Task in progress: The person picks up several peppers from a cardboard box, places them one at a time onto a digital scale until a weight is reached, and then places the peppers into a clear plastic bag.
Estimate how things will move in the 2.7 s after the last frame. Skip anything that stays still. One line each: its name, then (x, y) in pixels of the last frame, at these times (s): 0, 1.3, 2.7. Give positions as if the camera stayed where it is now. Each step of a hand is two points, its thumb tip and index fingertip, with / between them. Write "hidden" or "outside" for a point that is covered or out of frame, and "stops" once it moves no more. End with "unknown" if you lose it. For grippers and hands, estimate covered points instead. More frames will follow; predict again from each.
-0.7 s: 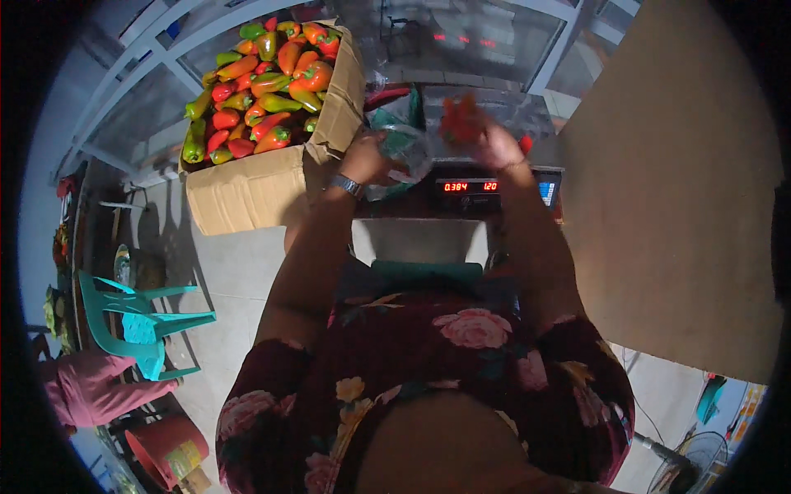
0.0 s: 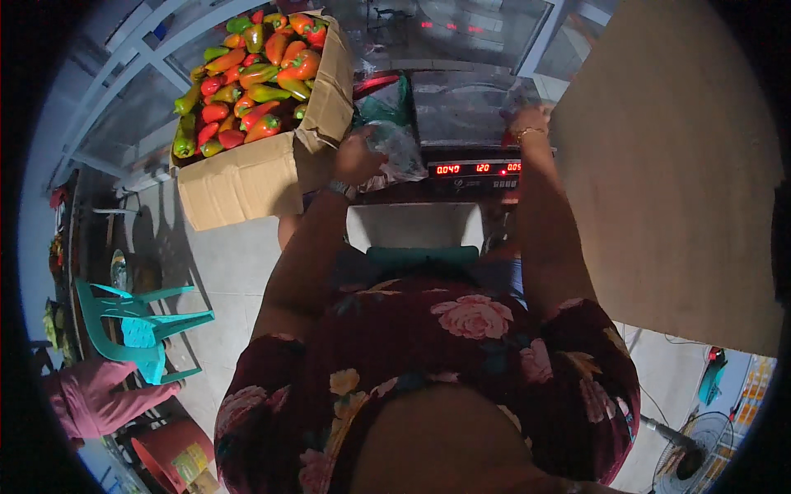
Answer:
clear plastic bag: (393, 153) (380, 129) (369, 146)
handful of red peppers: hidden (395, 157) (379, 197)
left hand: (381, 158)/(369, 130) (334, 84)/(340, 62) (394, 152)/(406, 135)
right hand: (504, 109)/(515, 97) (434, 83)/(433, 79) (308, 0)/(313, 1)

